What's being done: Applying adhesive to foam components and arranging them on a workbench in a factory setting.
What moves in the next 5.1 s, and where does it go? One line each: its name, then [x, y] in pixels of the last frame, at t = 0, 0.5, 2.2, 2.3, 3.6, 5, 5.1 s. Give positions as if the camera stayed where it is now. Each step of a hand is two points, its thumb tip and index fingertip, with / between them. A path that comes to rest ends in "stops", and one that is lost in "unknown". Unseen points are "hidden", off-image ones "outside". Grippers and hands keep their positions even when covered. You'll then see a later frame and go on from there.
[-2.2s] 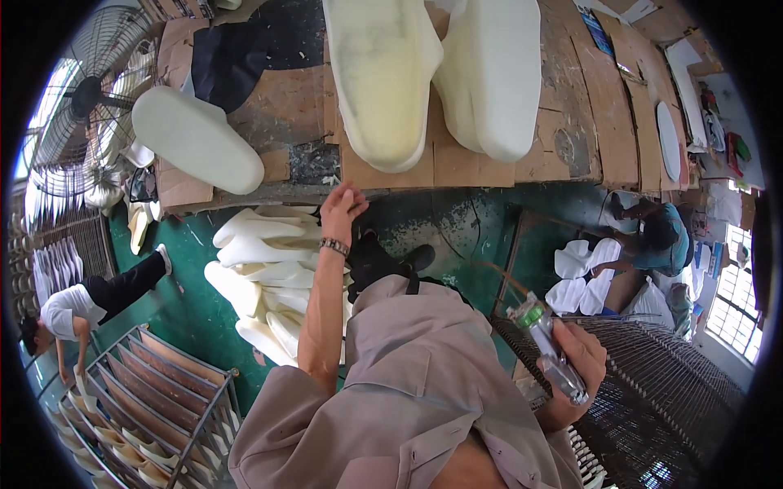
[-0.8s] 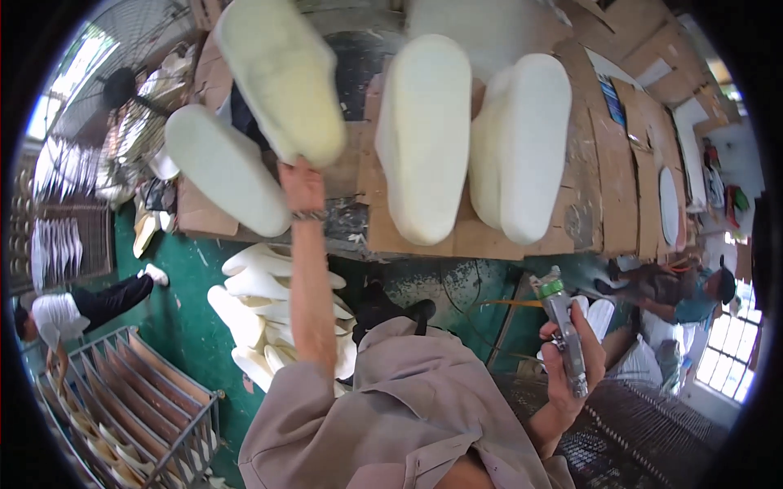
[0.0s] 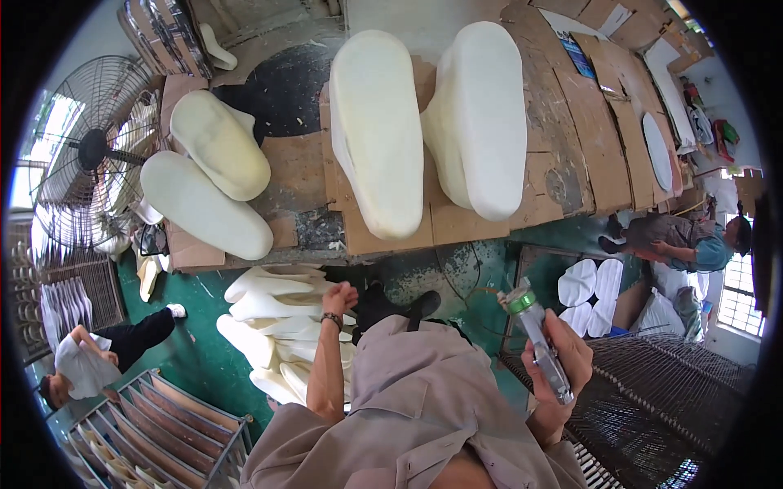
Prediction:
metal spray gun with green collar: [538, 342] [567, 366] [587, 350] [588, 341] [531, 270] [567, 378] [562, 384]
white foam pad: [377, 132] [377, 132] [377, 132] [378, 135] [191, 129] stops
left hand: [345, 282]/[346, 280] [352, 308]/[352, 308] [373, 230]/[369, 224] [375, 230]/[371, 223] [292, 196]/[294, 186] [370, 308]/[368, 306] [370, 306]/[369, 304]
right hand: [530, 350]/[554, 307] [553, 379]/[571, 345] [577, 361]/[595, 321] [577, 353]/[596, 310] [521, 284]/[534, 240] [559, 390]/[569, 360] [557, 392]/[568, 364]

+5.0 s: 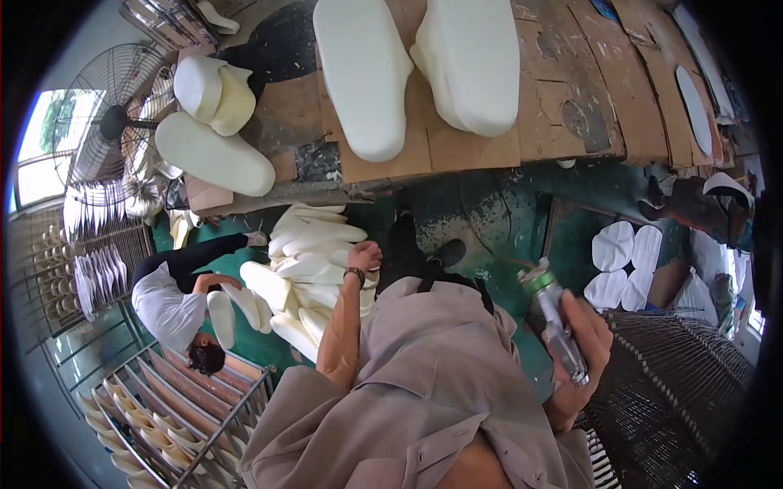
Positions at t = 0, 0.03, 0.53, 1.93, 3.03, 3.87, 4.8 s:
metal spray gun with green collar: [557, 324] [549, 330] [547, 344] [519, 153] [477, 178] [500, 233] [544, 323]
white foam pad: [362, 73] [362, 73] [362, 73] [334, 44] [258, 44] stops
white foam pad: hidden hidden hidden hidden [316, 38] [325, 46] [352, 72]
left hand: [375, 246]/[375, 245] [375, 244]/[375, 242] [359, 176]/[356, 168] [327, 123]/[321, 106] [366, 137]/[349, 130] [356, 140]/[351, 139] [365, 269]/[366, 269]
right hand: [544, 339]/[561, 298] [543, 342]/[558, 301] [544, 362]/[552, 318] [505, 175]/[519, 120] [471, 196]/[482, 138] [493, 251]/[510, 195] [529, 335]/[545, 292]

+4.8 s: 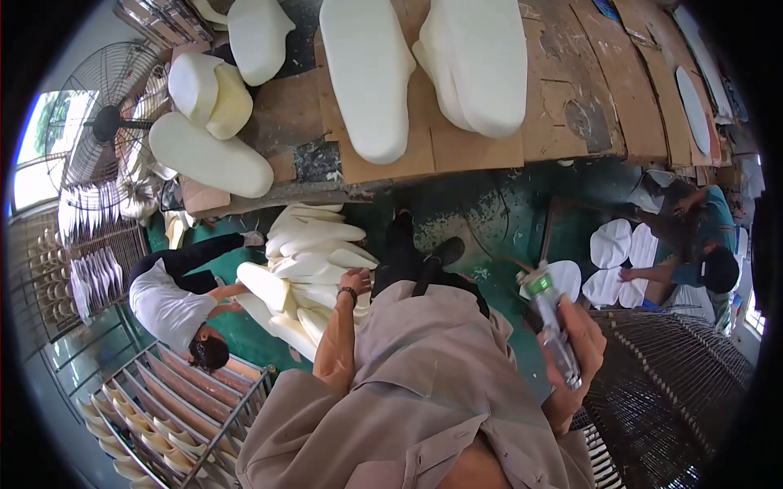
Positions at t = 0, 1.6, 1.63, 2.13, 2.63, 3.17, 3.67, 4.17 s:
metal spray gun with green collar: [553, 325] [558, 281] [553, 281] [546, 227] [517, 200] [509, 203] [521, 230] [616, 288]
white foam pad: [366, 73] [363, 69] [364, 69] [346, 61] [235, 28] [250, 39] stops
yellow oblong foam pad: hidden hidden hidden hidden [372, 69] [372, 69] [373, 67] [477, 32]
left hand: [367, 268]/[367, 268] [373, 155]/[374, 150] [372, 155]/[374, 150] [369, 145]/[361, 137] [250, 86]/[253, 76] [353, 124]/[343, 127] [356, 118]/[345, 109] [478, 111]/[458, 95]
right hand: [538, 337]/[553, 296] [546, 291]/[571, 244] [542, 291]/[567, 244] [527, 242]/[551, 188] [511, 217]/[522, 162] [500, 220]/[516, 167] [518, 251]/[532, 193] [606, 301]/[627, 264]

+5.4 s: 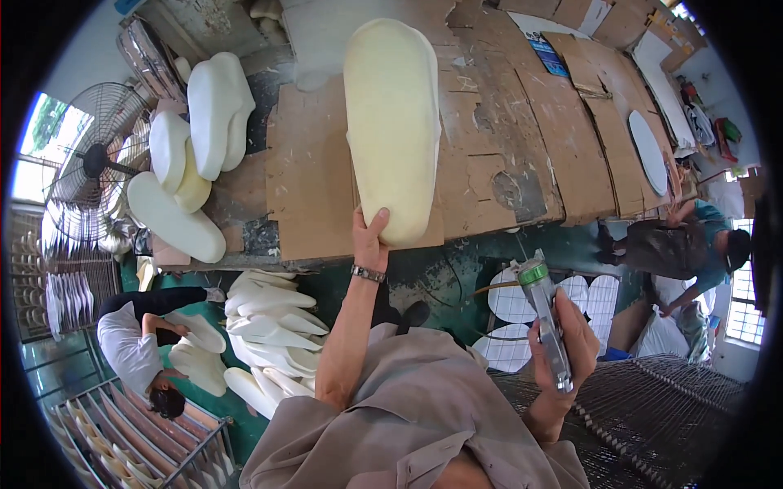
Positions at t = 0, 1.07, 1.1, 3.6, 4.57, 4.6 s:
metal spray gun with green collar: [547, 320] [552, 362] [549, 363] [427, 263] [515, 326] [513, 325]
yellow oblong foam pad: [391, 132] [393, 153] [393, 155] [163, 126] [216, 124] [216, 124]
left hand: [385, 211]/[373, 199] [368, 229]/[375, 221] [367, 230]/[375, 221] [185, 173]/[191, 162] [333, 298]/[330, 299] [327, 289]/[323, 290]
right hand: [533, 335]/[554, 295] [537, 371]/[559, 340] [535, 374]/[556, 343] [419, 281]/[428, 227] [492, 330]/[518, 295] [492, 330]/[517, 295]

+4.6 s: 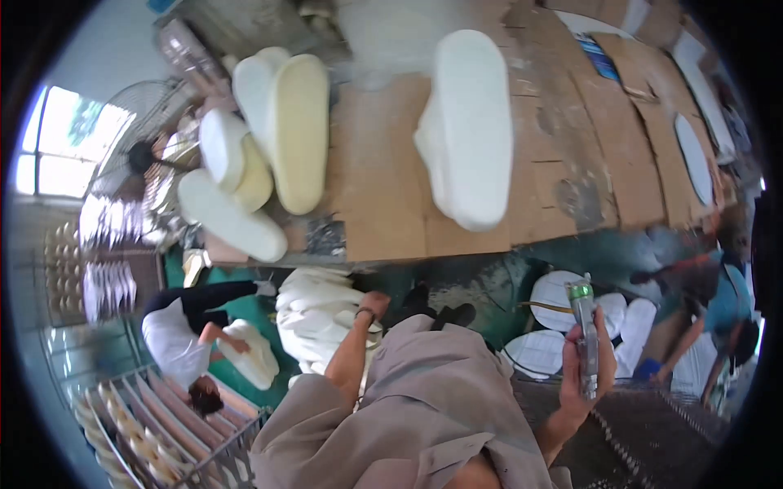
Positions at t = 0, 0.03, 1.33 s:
metal spray gun with green collar: [586, 336] [584, 335] [481, 248]
yellow oblong foam pad: [300, 132] [300, 132] [187, 137]
left hand: [387, 301]/[383, 302] [382, 293]/[377, 293] [237, 183]/[243, 175]
right hand: [565, 340]/[589, 308] [564, 341]/[588, 307] [474, 259]/[480, 218]

